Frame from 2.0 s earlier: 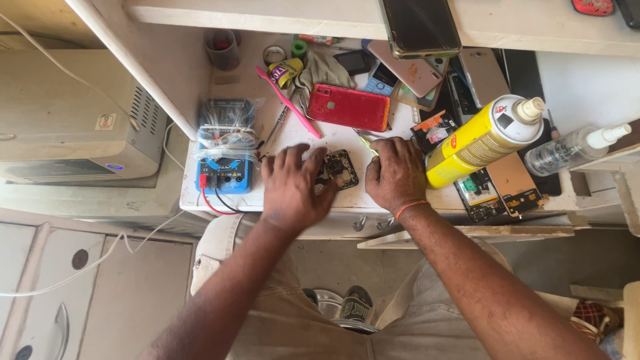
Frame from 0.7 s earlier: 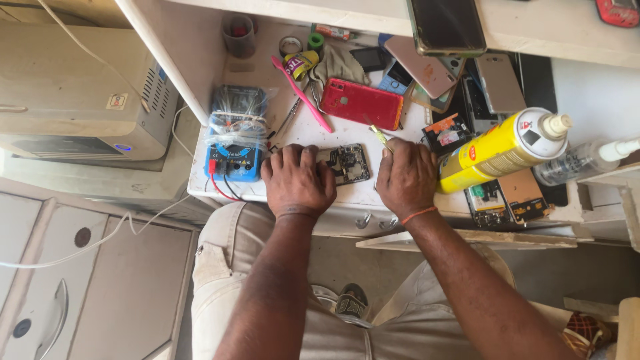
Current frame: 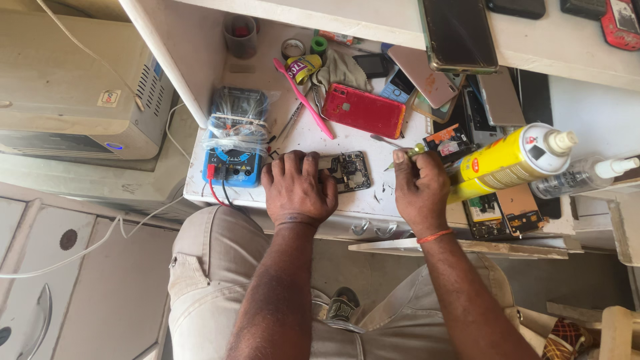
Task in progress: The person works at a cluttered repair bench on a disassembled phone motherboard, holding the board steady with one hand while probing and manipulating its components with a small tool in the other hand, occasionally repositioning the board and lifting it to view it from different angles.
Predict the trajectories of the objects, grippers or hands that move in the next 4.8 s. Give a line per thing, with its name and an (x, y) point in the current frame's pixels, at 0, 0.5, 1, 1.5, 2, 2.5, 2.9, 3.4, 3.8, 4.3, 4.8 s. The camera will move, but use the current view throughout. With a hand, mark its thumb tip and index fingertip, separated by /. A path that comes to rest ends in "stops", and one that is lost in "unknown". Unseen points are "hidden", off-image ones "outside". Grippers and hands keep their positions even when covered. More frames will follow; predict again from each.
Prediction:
small yellow-green screwdriver: (406, 156) (415, 169) (399, 170) (393, 168) (385, 167) (388, 166) (384, 170) (393, 166) (389, 169) (397, 166) (399, 170)
left hand: (325, 178)/(314, 159) (323, 176)/(313, 158) (326, 177)/(315, 160) (325, 178)/(314, 160) (325, 177)/(313, 159) (327, 177)/(315, 159) (331, 176)/(315, 158) (344, 180)/(314, 155) (336, 174)/(314, 158) stops
right hand: (396, 154)/(401, 160) (400, 175)/(447, 151) (389, 174)/(423, 148) (384, 177)/(407, 146) (371, 176)/(390, 147) (385, 174)/(396, 141) (372, 185)/(393, 150) (386, 174)/(403, 140) (386, 176)/(399, 143) (386, 172)/(418, 135) (391, 177)/(416, 146)

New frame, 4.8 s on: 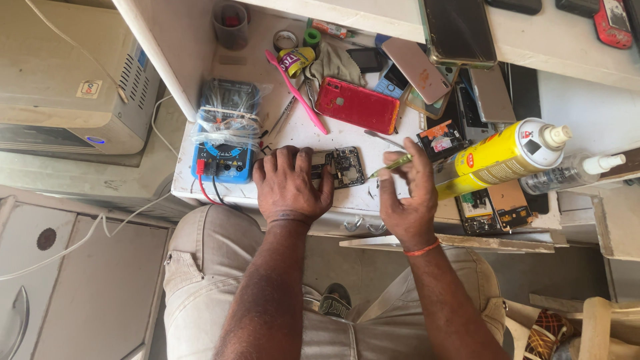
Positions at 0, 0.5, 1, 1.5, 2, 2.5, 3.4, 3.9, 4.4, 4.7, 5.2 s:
small yellow-green screwdriver: (392, 166) (392, 162) (387, 164) (388, 163) (393, 163) (392, 166) (391, 167) (386, 168) (385, 171) (376, 171) (377, 170)
right hand: (384, 173)/(409, 142) (386, 167)/(409, 134) (381, 169)/(403, 135) (376, 173)/(403, 135) (387, 170)/(413, 134) (384, 173)/(411, 138) (382, 173)/(408, 139) (380, 174)/(395, 143) (378, 175)/(396, 143) (364, 176)/(377, 149) (364, 180)/(379, 150)

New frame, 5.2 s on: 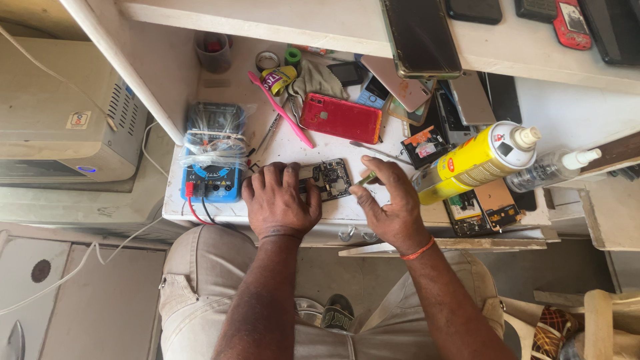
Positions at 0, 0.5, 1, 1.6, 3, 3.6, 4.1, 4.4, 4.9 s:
small yellow-green screwdriver: (366, 179) (372, 177) (370, 177) (367, 178) (372, 174) (373, 172) (374, 172) (372, 173) (377, 167)
right hand: (354, 190)/(365, 160) (369, 181)/(379, 144) (356, 184)/(373, 147) (355, 188)/(374, 147) (363, 182)/(377, 142) (364, 182)/(384, 138) (364, 179)/(385, 137) (366, 181)/(383, 140) (369, 174)/(391, 137)

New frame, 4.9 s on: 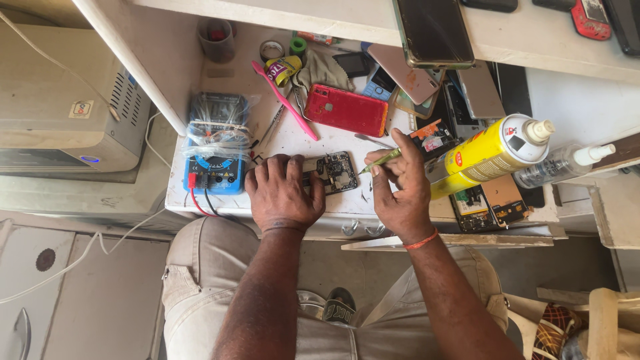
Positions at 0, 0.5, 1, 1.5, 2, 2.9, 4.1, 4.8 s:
small yellow-green screwdriver: (382, 160) (376, 160) (378, 159) (369, 154) (370, 154) stops
right hand: (374, 168)/(397, 129) (370, 167)/(390, 130) (371, 166)/(391, 130) (358, 161)/(370, 129) (363, 161)/(372, 123) (363, 159)/(370, 126) (365, 160)/(380, 123) (366, 161)/(378, 116)

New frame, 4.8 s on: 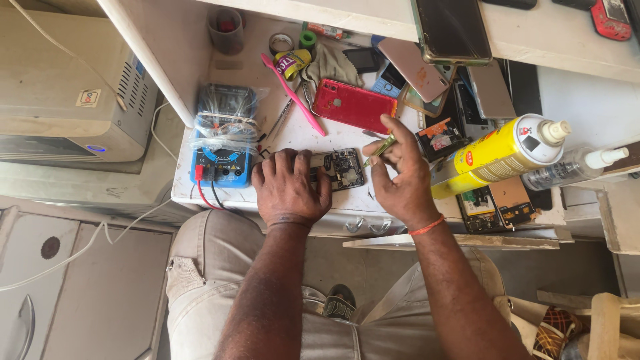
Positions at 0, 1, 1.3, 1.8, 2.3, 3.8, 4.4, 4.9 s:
right hand: (372, 158)/(387, 113) (366, 156)/(387, 113) (369, 154)/(387, 111) (369, 162)/(390, 115) (372, 153)/(396, 115) (365, 159)/(374, 130) (360, 161)/(373, 127) (369, 151)/(374, 118)

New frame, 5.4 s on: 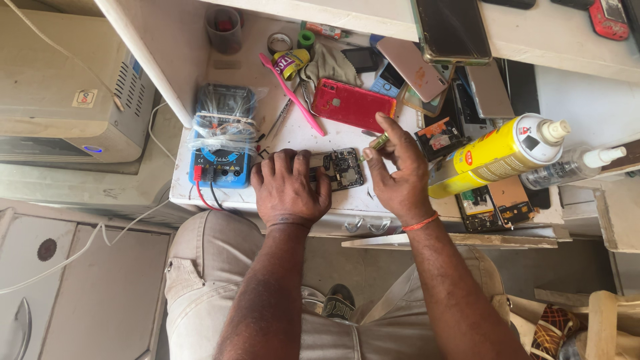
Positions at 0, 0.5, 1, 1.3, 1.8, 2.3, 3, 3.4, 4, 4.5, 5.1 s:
small yellow-green screwdriver: (376, 145) (372, 146) (372, 145) (373, 145) (369, 144) (378, 143) (378, 147) (383, 143) (383, 143) (384, 145) (388, 135)
right hand: (366, 150)/(381, 113) (357, 159)/(380, 115) (360, 160)/(378, 114) (361, 154)/(381, 112) (360, 157)/(371, 116) (373, 150)/(384, 110) (366, 154)/(386, 114) (375, 150)/(399, 108) (374, 152)/(398, 108) (378, 153)/(395, 114) (382, 155)/(394, 113)

